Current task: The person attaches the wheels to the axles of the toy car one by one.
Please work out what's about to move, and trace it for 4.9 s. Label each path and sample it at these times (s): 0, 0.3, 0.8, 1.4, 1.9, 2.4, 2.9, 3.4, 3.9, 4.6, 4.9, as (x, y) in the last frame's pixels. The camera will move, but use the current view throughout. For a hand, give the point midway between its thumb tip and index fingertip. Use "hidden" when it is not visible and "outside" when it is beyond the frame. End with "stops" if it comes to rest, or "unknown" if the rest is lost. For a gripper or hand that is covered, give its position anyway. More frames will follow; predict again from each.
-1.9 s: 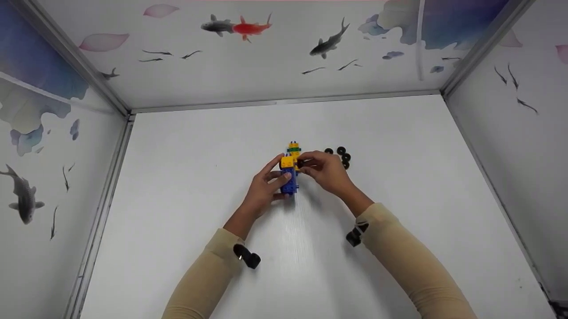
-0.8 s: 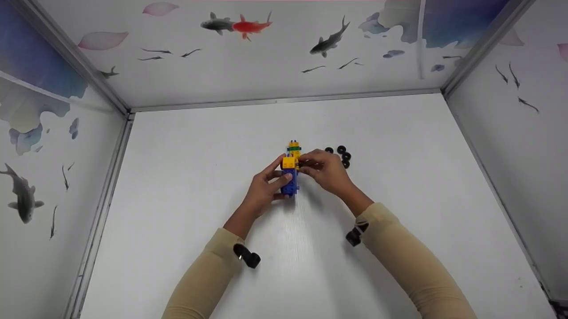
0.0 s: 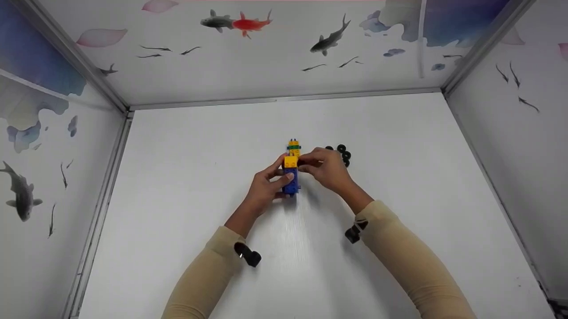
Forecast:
right hand: (302, 164) (303, 163) (303, 163) (303, 164) (305, 164) (306, 162) (319, 166) (339, 167) (344, 165) stops

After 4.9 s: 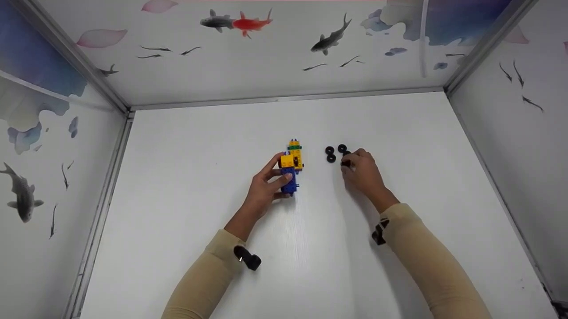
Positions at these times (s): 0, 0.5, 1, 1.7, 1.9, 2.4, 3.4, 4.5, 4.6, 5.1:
black toy wheel: (346, 163) (342, 161) (334, 162) (326, 165) (323, 166) (312, 174) (304, 178) stops
right hand: (346, 165) (342, 162) (334, 164) (326, 167) (324, 166) (314, 176) (308, 180) stops

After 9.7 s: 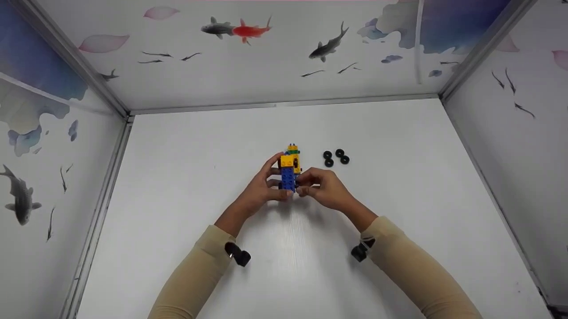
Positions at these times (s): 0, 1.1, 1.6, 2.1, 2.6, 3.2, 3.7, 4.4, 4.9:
blue and yellow toy car: (288, 173) (286, 175) (284, 175) (273, 172) (264, 165) (259, 163) stops
black toy wheel: (296, 163) (293, 164) (291, 165) (279, 163) (270, 158) (266, 156) stops
black toy wheel: (297, 183) (295, 185) (295, 186) (283, 181) (273, 176) (267, 174) (267, 171) hidden hidden
left hand: (293, 173) (292, 176) (290, 177) (280, 170) (272, 166) (266, 163) (271, 159) (304, 162) (306, 165)
right hand: (302, 187) (299, 188) (300, 188) (305, 186) (308, 187) (310, 189) (312, 190) stops

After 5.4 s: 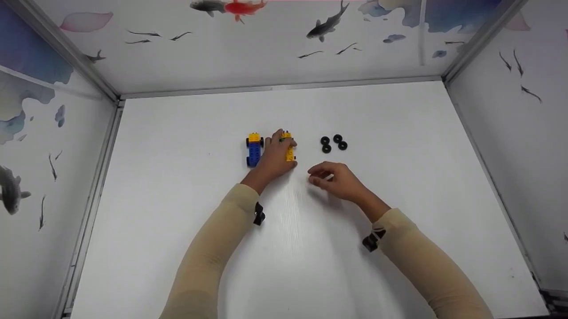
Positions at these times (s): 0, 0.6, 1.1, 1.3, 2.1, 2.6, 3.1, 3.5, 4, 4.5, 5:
yellow toy car with green stripe: (288, 147) (291, 148) (289, 153) (288, 152) (291, 155) (290, 155) (291, 159) stops
black toy wheel: (327, 149) (327, 149) (327, 149) (327, 149) (327, 149) (325, 150) (324, 152) (325, 151) (318, 149) (308, 148) (304, 148)
right hand: (313, 178) (320, 170) (325, 164) (326, 164) (331, 153) (328, 156) (329, 157) (328, 152) (319, 152) (309, 150) (307, 149)

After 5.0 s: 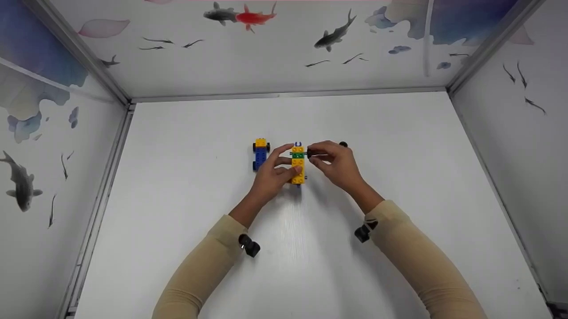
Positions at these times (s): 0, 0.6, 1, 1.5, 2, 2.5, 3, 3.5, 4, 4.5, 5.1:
black toy wheel: (349, 152) (349, 152) (349, 152) (349, 152) (349, 152) (349, 152) (348, 153) (349, 157) (349, 156) (340, 155) (318, 167)
right hand: (313, 155) (311, 156) (310, 156) (309, 155) (312, 154) (332, 151) (350, 155) (351, 160) (350, 158) (340, 157) (319, 170)

